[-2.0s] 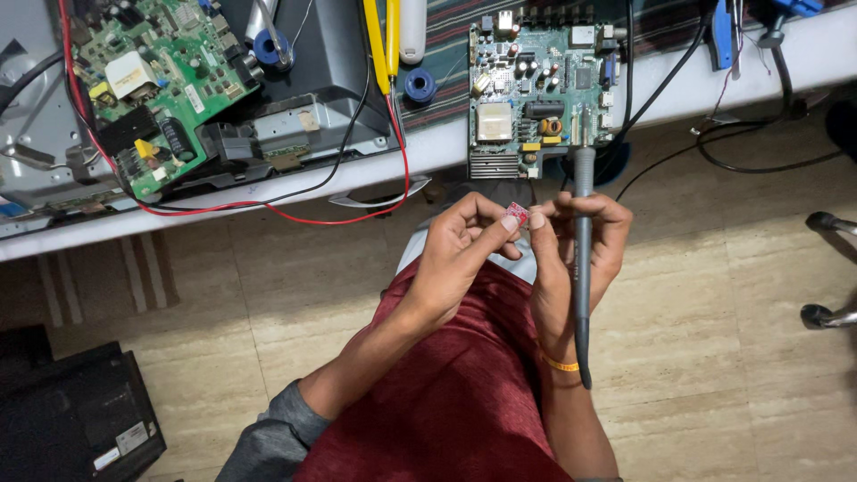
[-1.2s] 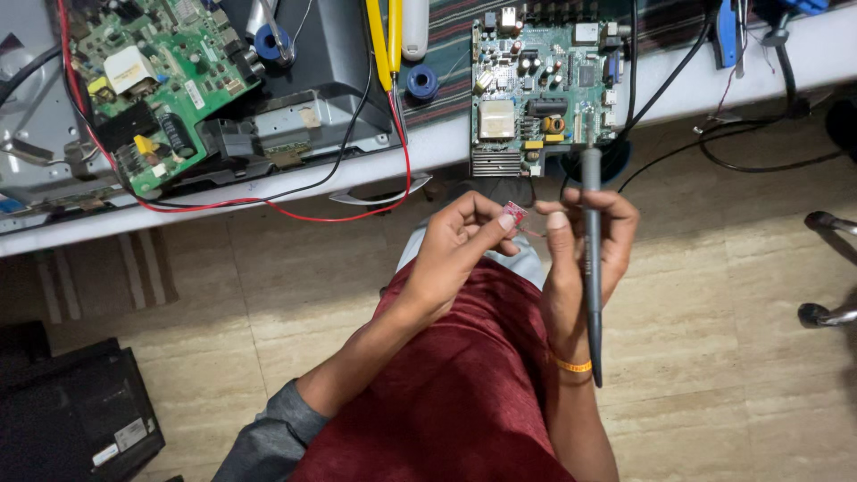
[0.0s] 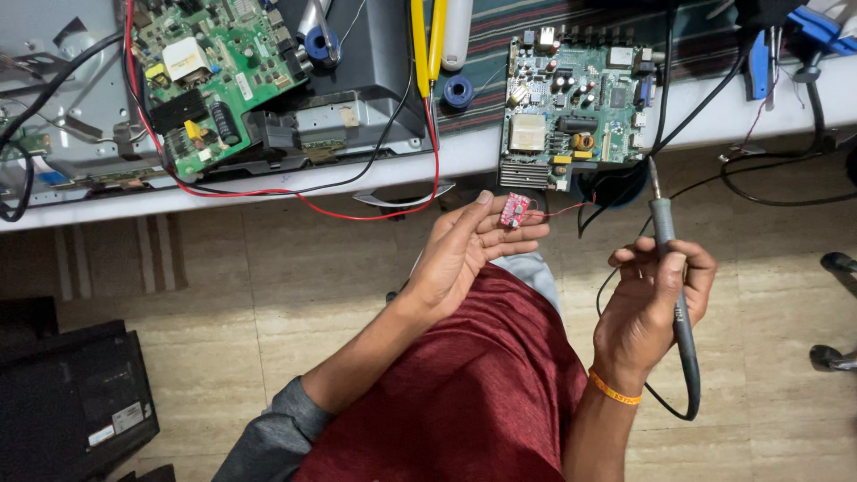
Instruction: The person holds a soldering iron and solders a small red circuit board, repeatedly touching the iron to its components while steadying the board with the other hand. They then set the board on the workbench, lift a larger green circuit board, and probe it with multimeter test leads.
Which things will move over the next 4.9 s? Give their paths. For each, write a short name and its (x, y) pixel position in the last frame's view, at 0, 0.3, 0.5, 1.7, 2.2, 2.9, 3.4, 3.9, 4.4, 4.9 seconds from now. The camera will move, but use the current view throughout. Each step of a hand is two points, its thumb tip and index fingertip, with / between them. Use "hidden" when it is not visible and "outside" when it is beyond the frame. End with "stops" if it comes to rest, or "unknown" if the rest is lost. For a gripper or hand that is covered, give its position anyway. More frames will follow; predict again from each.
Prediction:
gray soldering iron: (669, 268) (666, 268) (664, 268) (596, 244) (597, 246) (591, 237) (570, 221) (556, 182) (572, 186) (598, 270)
small red circuit board: (514, 210) (515, 212) (514, 212) (533, 224) (534, 227) (525, 221) (524, 208) (516, 176) stops
blue solder wire spool: (458, 91) (458, 91) (458, 91) (458, 91) (458, 91) (458, 91) (458, 91) (458, 91) (467, 90) (446, 183)
left hand: (482, 193)/(524, 205) (484, 195)/(523, 205) (486, 198)/(522, 206) (513, 228)/(516, 228) (513, 229)/(516, 232) (501, 222)/(506, 226) (501, 208)/(504, 205) (474, 113)/(449, 66) (478, 104)/(468, 65) (444, 156)/(456, 165)
right hand: (680, 257)/(673, 252) (675, 258)/(668, 252) (669, 258)/(666, 252) (550, 236)/(589, 220) (561, 238)/(594, 224) (540, 242)/(583, 224) (530, 224)/(559, 210) (527, 184)/(546, 167) (537, 187)/(561, 172) (572, 267)/(590, 257)

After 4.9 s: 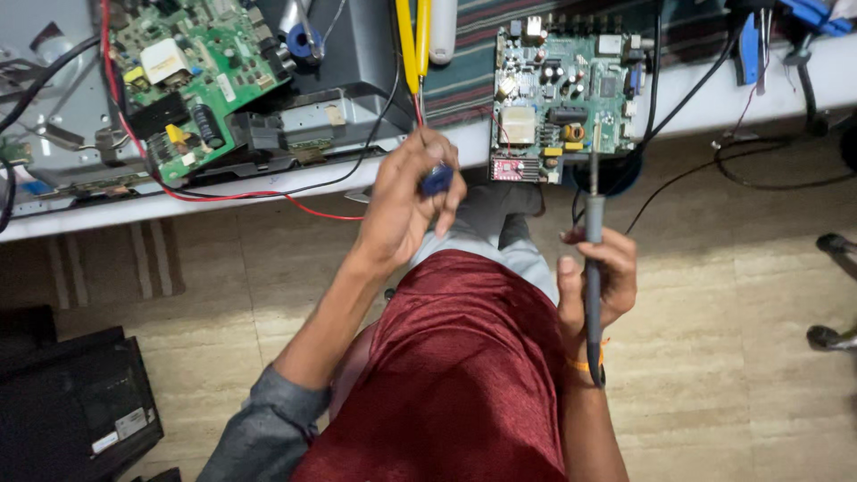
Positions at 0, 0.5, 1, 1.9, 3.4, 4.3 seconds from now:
gray soldering iron: (593, 261) (566, 287) (566, 289) (548, 283) (549, 277) (557, 277)
blue solder wire spool: (437, 179) (458, 214) (477, 218) (484, 209) stops
left hand: (434, 151)/(446, 161) (482, 206)/(475, 198) (494, 218)/(484, 206) (497, 207)/(499, 190) (503, 208)/(508, 180) (502, 205)/(507, 183)
right hand: (567, 259)/(584, 249) (543, 281)/(558, 273) (543, 281)/(558, 273) (532, 273)/(551, 258) (535, 265)/(550, 250) (541, 267)/(559, 253)

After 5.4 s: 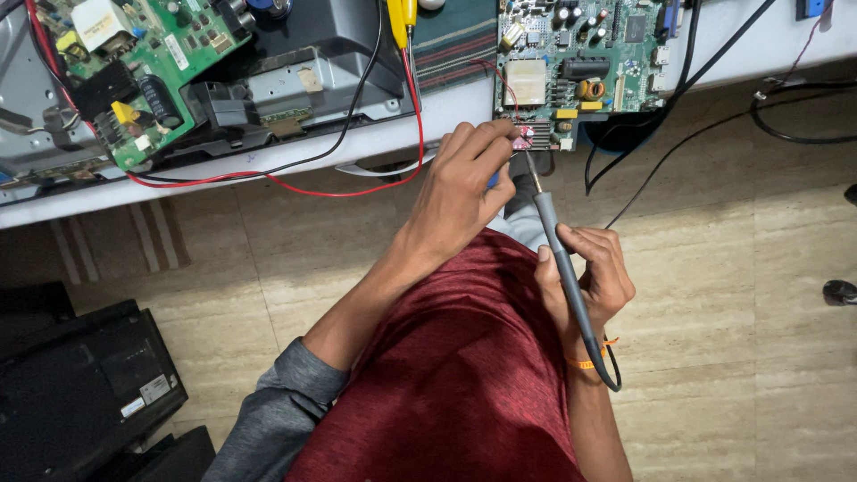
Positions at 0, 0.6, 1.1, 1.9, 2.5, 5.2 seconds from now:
gray soldering iron: (561, 257) (576, 263) (610, 258) (687, 245) (633, 183) outside
blue solder wire spool: (493, 178) (490, 178) (469, 22) outside outside outside
left hand: (506, 176)/(511, 153) (507, 173)/(505, 155) (495, 19)/outside outside (475, 184)/(471, 176) (485, 169)/(485, 166)
right hand: (544, 245)/(561, 229) (560, 249)/(579, 234) (595, 247)/(619, 231) (674, 234)/(707, 220) (611, 178)/(634, 157) unknown

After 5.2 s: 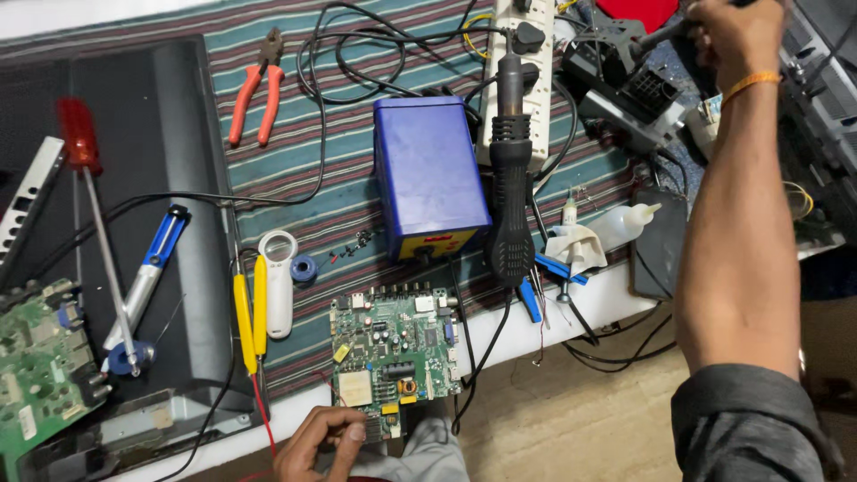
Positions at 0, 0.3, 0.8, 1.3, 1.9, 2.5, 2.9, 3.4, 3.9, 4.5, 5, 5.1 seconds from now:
small red circuit board: (355, 425) (355, 425) (355, 425) (358, 418) outside outside outside outside outside hidden hidden hidden
green circuit board with black backing: (395, 356) (395, 356) (395, 356) (395, 356) (403, 346) (397, 321) (448, 311) (431, 354) (414, 392) outside outside outside
left hand: (359, 419)/(360, 414) (355, 425)/(358, 417) (344, 430)/(344, 422) (361, 445)/(372, 431) (342, 445)/(365, 438) (348, 443)/(368, 443) (350, 445)/(370, 451) (331, 460)/(353, 460) (288, 443)/(308, 428) (286, 444)/(318, 420) (275, 437)/(306, 387) (274, 437)/(305, 386)
right hand: outside (664, 54)/(677, 51) (444, 366)/(448, 338) (382, 418)/(378, 393) (395, 404)/(382, 384) (427, 344)/(423, 335) (523, 335)/(520, 317) (513, 364)/(516, 365) (507, 396)/(500, 384) outside outside outside

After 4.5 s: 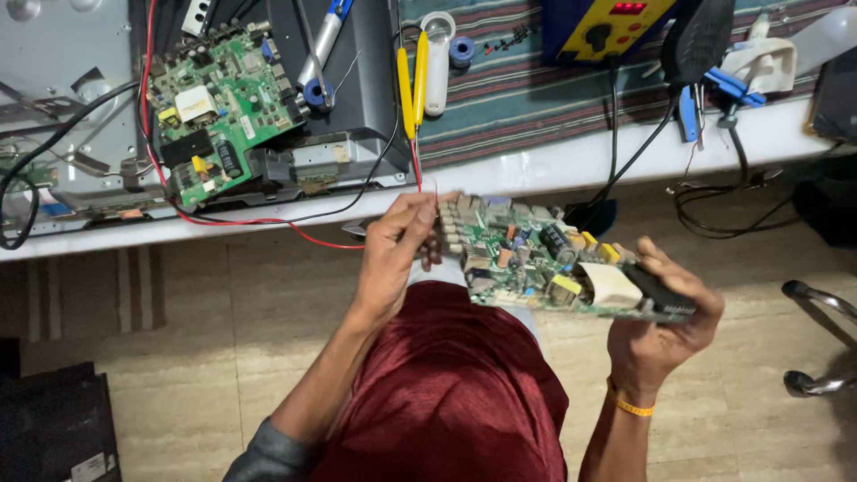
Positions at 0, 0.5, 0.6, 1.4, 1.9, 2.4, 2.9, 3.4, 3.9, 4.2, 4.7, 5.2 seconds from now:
green circuit board with black backing: (556, 261) (516, 253) (515, 251) (506, 251) (548, 255) (530, 277) (528, 282) (527, 285) (536, 193) (527, 161) (501, 163) (503, 165)
left hand: (428, 212)/(449, 208) (424, 199)/(445, 173) (422, 199)/(445, 173) (421, 194)/(445, 168) (430, 213)/(454, 211) (435, 233)/(476, 249) (437, 242)/(490, 259) (439, 249)/(484, 261) (414, 266)/(429, 268) (431, 282)/(442, 287) (450, 287)/(462, 289) (443, 272)/(452, 271)
right hand: (634, 297)/(662, 283) (599, 301)/(612, 306) (599, 299)/(612, 304) (575, 303)/(587, 309) (623, 292)/(639, 284) (632, 253)/(619, 239) (626, 258)/(612, 246) (627, 254)/(610, 244) (602, 112)/(583, 114) (494, 70)/(488, 79) (436, 93)/(433, 81) (598, 144)/(594, 133)

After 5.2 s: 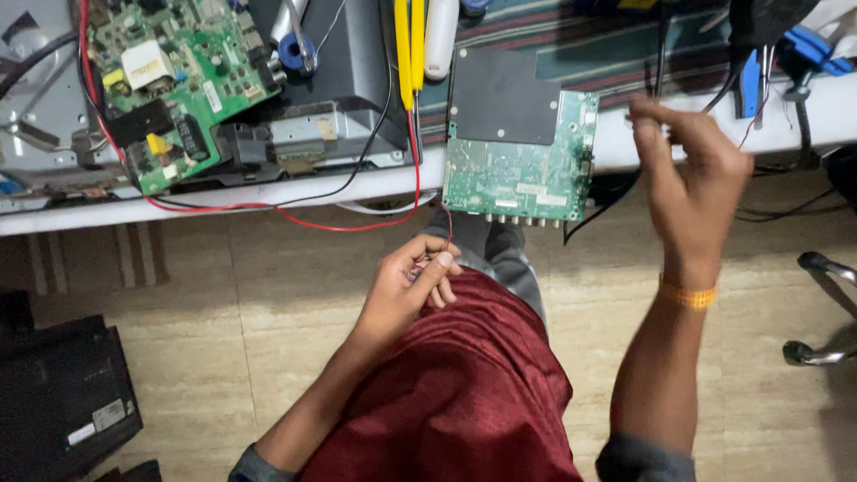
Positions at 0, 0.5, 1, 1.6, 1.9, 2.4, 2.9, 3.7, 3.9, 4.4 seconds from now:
small red circuit board: (418, 270) (428, 264) (440, 274) (414, 239) (412, 237) stops
left hand: (446, 256)/(456, 253) (451, 256)/(465, 238) (467, 266)/(480, 265) (447, 218)/(449, 198) (445, 218)/(446, 204) (441, 213)/(444, 202) stops
right hand: (636, 119)/(633, 103) (534, 273)/(533, 260) (520, 283)/(517, 266) (579, 220)/(595, 200) stops

